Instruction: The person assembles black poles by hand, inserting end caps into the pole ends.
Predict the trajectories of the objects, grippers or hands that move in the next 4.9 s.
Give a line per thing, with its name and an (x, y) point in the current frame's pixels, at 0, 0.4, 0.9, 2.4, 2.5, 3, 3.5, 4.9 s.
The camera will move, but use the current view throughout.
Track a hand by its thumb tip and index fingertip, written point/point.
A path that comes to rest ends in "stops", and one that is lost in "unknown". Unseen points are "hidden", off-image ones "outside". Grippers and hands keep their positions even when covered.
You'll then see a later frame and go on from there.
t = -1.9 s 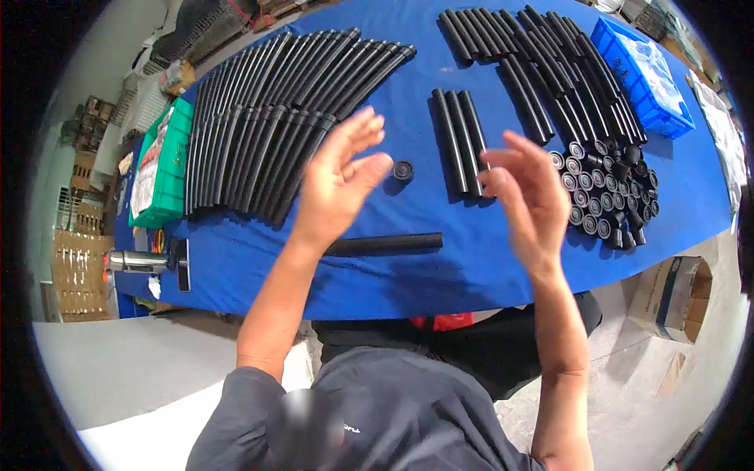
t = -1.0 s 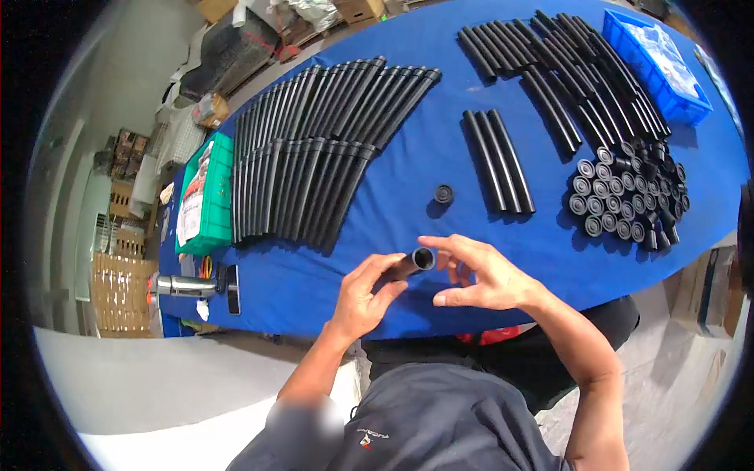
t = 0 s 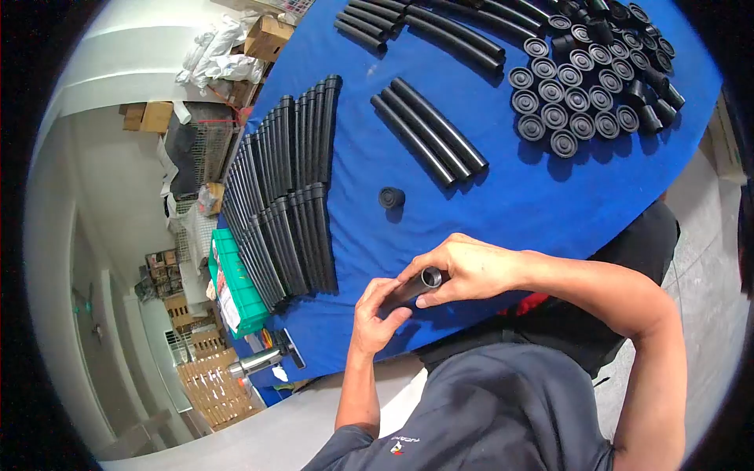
black tube pole: (409, 291) (408, 290) (387, 292) (402, 308) (402, 308) (371, 205) (391, 260) (383, 330)
left hand: (412, 308)/(399, 285) (408, 311)/(400, 292) (401, 308)/(396, 290) (416, 320)/(407, 300) (418, 324)/(409, 301) (397, 202)/(375, 188) (438, 261)/(409, 218) (393, 348)/(400, 326)
right hand: (427, 305)/(405, 279) (424, 306)/(399, 276) (418, 309)/(403, 268) (423, 321)/(397, 296) (423, 324)/(398, 296) (416, 234)/(424, 219) (435, 273)/(422, 249) (427, 338)/(391, 292)

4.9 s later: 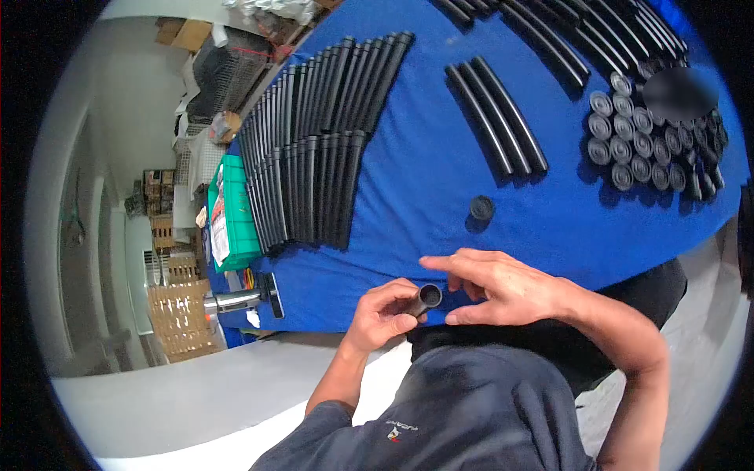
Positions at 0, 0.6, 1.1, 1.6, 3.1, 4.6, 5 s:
black tube pole: (418, 303) (432, 323) (422, 254) (358, 246) (393, 211) (409, 213) (411, 214)
round black end cap: (481, 208) (481, 208) (481, 208) (480, 206) (480, 210) (493, 221) hidden
left hand: (413, 323)/(421, 302) (418, 320)/(443, 317) (445, 321)/(441, 295) (386, 245)/(382, 226) (420, 215)/(415, 199) (405, 216)/(409, 199) (400, 217)/(409, 199)
right hand: (456, 322)/(429, 264) (452, 333)/(436, 305) (461, 251)/(454, 242) (479, 228)/(452, 198) (465, 229)/(464, 203) (466, 236)/(469, 214) (464, 241)/(466, 215)

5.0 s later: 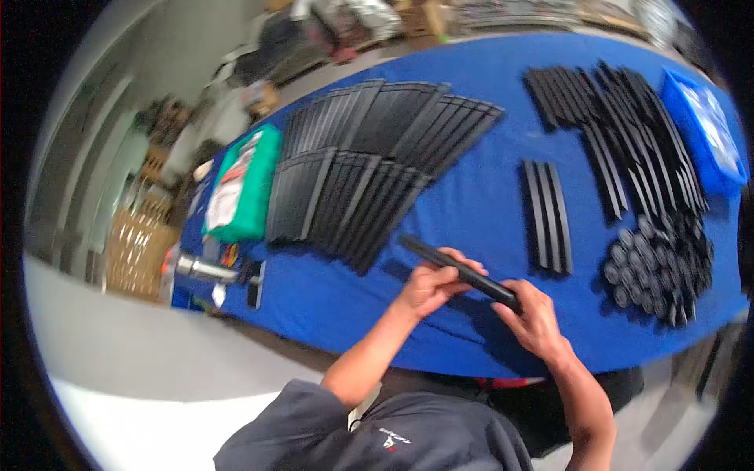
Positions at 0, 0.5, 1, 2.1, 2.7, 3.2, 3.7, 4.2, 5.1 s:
black tube pole: (459, 271) (469, 274) (469, 277) (474, 279) (470, 273) (473, 275) (469, 288) stops
left hand: (451, 271)/(460, 258) (451, 272)/(458, 256) (449, 273)/(453, 256) (452, 271)/(461, 256) (455, 269)/(463, 255) (457, 272)/(469, 260) (269, 182)/(495, 62) unknown

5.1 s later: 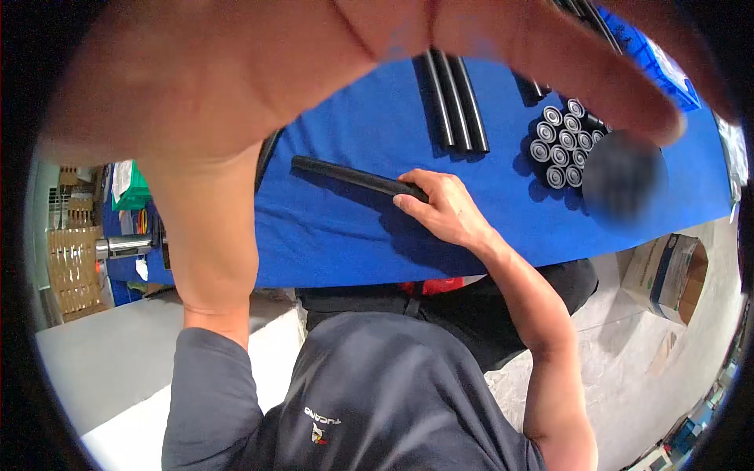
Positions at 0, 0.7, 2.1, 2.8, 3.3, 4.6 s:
black tube pole: (357, 178) (362, 179) (343, 170) stops

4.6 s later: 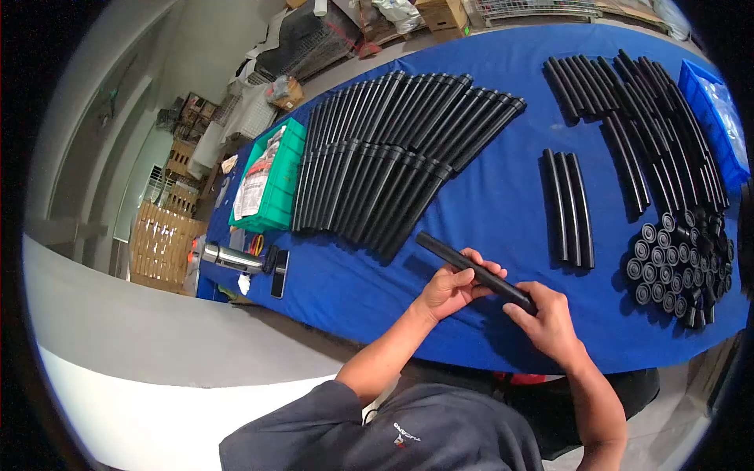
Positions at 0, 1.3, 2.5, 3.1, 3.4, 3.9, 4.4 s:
black tube pole: (475, 271) (489, 277) stops

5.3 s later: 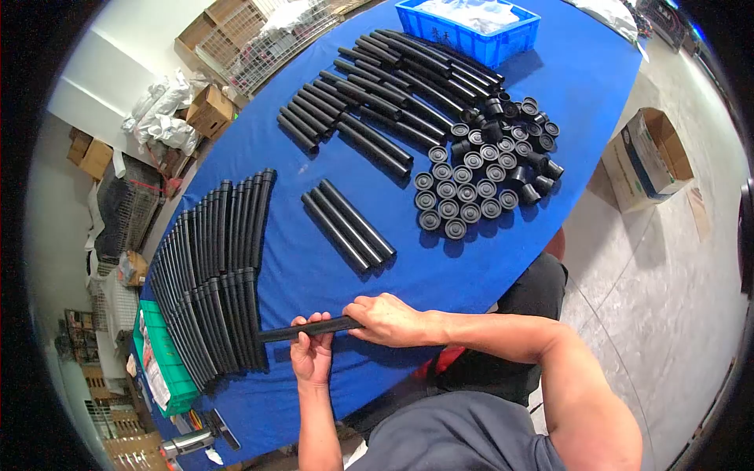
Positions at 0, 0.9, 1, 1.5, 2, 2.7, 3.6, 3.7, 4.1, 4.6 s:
black tube pole: (312, 329) (294, 335) (294, 336) (297, 337) (300, 336) (292, 343) (188, 236) (188, 236) (186, 237) (156, 277)
round black end cap: hidden hidden hidden (349, 327) (352, 320) (335, 317) (189, 208) (188, 209) (186, 210) (154, 250)
left hand: (301, 336)/(301, 321) (300, 335)/(303, 318) (300, 336)/(302, 320) (300, 336)/(303, 321) (317, 340)/(322, 330) (299, 352)/(291, 333) (195, 242)/(186, 241) (195, 243)/(185, 241) (193, 240)/(182, 238) outside
right hand: (353, 332)/(357, 318) (346, 330)/(340, 311) (346, 333)/(342, 313) (352, 337)/(348, 319) (350, 328)/(348, 315) (348, 334)/(345, 300) (351, 325)/(348, 311) (351, 324)/(348, 311) (349, 326)/(348, 313) (355, 338)/(352, 324)

